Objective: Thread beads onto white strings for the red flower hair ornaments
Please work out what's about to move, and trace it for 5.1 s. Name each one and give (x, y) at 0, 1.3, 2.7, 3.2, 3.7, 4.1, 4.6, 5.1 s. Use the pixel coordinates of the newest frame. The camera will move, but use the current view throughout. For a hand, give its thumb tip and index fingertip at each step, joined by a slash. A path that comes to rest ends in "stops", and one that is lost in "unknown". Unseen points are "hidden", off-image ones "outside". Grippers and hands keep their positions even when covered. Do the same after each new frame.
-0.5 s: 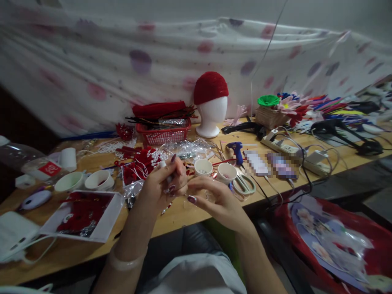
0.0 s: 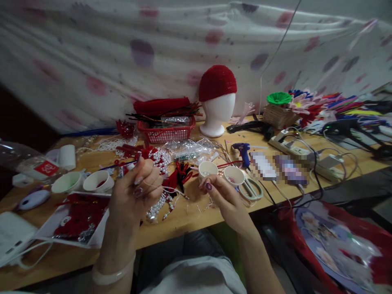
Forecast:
thin white string: (181, 184) (186, 186) (187, 214) (168, 196) (171, 172) (140, 149) (157, 168) (154, 168)
left hand: (149, 157)/(132, 183) (83, 164)/(78, 183) (76, 165)/(74, 193) (88, 137)/(73, 164) (91, 102)/(67, 128) (121, 118)/(103, 143) (114, 151)/(95, 178) (74, 159)/(51, 187)
right hand: (209, 183)/(202, 192) (238, 189)/(240, 191) (257, 211)/(256, 223) (204, 210)/(204, 214) (225, 177)/(220, 169) (151, 153)/(159, 174) (190, 146)/(190, 152) (219, 142)/(220, 153)

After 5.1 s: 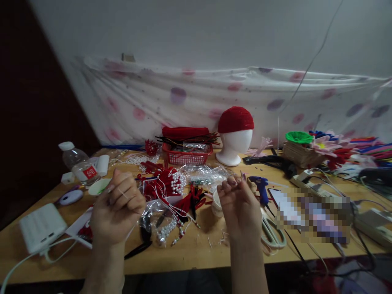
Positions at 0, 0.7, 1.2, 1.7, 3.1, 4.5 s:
thin white string: (181, 188) (173, 185) (185, 194) (182, 205) (192, 201) (230, 200)
left hand: (125, 170)/(110, 188) (141, 167)/(124, 183) (154, 176)/(137, 192) (168, 177)/(148, 194) (112, 172)/(93, 180) (135, 169)/(136, 179)
right hand: (238, 175)/(237, 184) (211, 186)/(209, 189) (226, 179)/(225, 184) (191, 204)/(196, 215) (275, 212)/(283, 222) (330, 213)/(372, 236)

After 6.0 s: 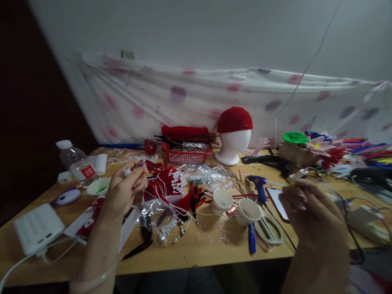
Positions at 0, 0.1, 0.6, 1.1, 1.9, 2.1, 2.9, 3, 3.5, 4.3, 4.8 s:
small white thread spool: (127, 172) (142, 168) (192, 189) (193, 203) (176, 193) (166, 188) (156, 195) (152, 194) (150, 190) (147, 184) (161, 180)
thin white string: (211, 196) (209, 191) (212, 200) (212, 217) (201, 207) (201, 203) (210, 201) (209, 201) (207, 210) (201, 212) (208, 213)
left hand: (148, 164)/(147, 174) (164, 161)/(163, 171) (220, 187)/(207, 200) (218, 214)/(213, 223) (196, 191)/(188, 195) (182, 181)/(174, 190) (172, 189)/(166, 192) (168, 186)/(165, 191) (154, 179)/(153, 183) (174, 182)/(159, 192) (182, 182)/(169, 187)
right hand: (298, 190)/(296, 184) (272, 183)/(264, 178) (216, 198)/(210, 200) (213, 221)/(200, 206) (216, 203)/(213, 198) (232, 199)/(225, 196) (287, 201)/(271, 180) (277, 203)/(265, 188) (262, 204)/(249, 195) (236, 213)/(233, 232) (244, 220)/(249, 244)

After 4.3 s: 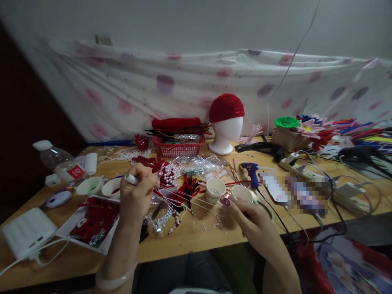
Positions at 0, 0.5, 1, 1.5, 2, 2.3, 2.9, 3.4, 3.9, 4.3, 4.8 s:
small white thread spool: (131, 179) (147, 174) (149, 169) (150, 166) (152, 165) (142, 153) (141, 158) (174, 181) (184, 207) hidden hidden
thin white string: (190, 202) (197, 202) (200, 194) (205, 190) (202, 190) (197, 183) (199, 185) (209, 195) (200, 207) (185, 221) (183, 213)
left hand: (161, 175)/(145, 186) (170, 174)/(155, 180) (174, 170)/(158, 175) (164, 165)/(156, 172) (166, 164)/(157, 156) (157, 155)/(150, 145) (157, 162)/(151, 153) (188, 184)/(188, 179) (198, 204)/(192, 210) (177, 203)/(174, 225) (182, 214)/(178, 240)
right hand: (225, 200)/(224, 218) (233, 206)/(239, 228) (238, 205)/(242, 227) (250, 201)/(251, 220) (247, 196)/(243, 211) (254, 197)/(241, 191) (259, 205)/(251, 199) (233, 212)/(234, 189) (209, 204)/(206, 224) (209, 201)/(202, 226) (185, 207)/(192, 231)

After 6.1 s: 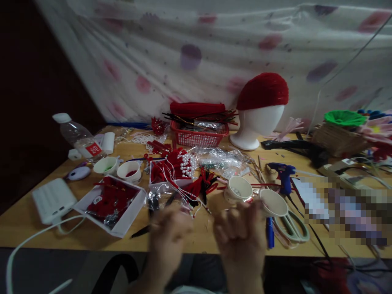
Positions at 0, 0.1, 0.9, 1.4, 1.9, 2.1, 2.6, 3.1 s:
small white thread spool: hidden hidden (244, 179) (254, 177) hidden hidden hidden hidden
thin white string: hidden hidden (220, 164) (239, 188) (227, 184) (219, 179) (191, 170) (201, 185)
left hand: (178, 203)/(164, 234) (146, 191)/(136, 224) (198, 147)/(199, 140) (230, 175)/(234, 175) (227, 177)/(229, 187) (214, 169)/(219, 186) (160, 162)/(165, 165) (196, 178)/(200, 180)
right hand: (270, 200)/(255, 229) (299, 203)/(279, 233) (260, 183)/(248, 190) (274, 187)/(271, 198) (241, 182)/(243, 200) (231, 184)/(231, 197) (221, 181)/(220, 201) (201, 184)/(202, 205)

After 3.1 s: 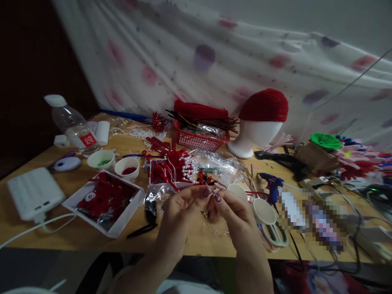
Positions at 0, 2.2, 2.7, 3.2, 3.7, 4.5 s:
scissors with pale green handles: (276, 231) (305, 250) (301, 253) (295, 257) (288, 261) (277, 225)
thin white string: (212, 195) (218, 209) (235, 216) (249, 221) (245, 219) (239, 217)
left hand: (209, 188)/(209, 189) (216, 198)/(215, 200) (236, 207)/(233, 216) (254, 215)/(246, 226) (247, 211)/(239, 221) (242, 208)/(233, 217)
right hand: (214, 194)/(210, 214) (300, 251)/(299, 254) unknown

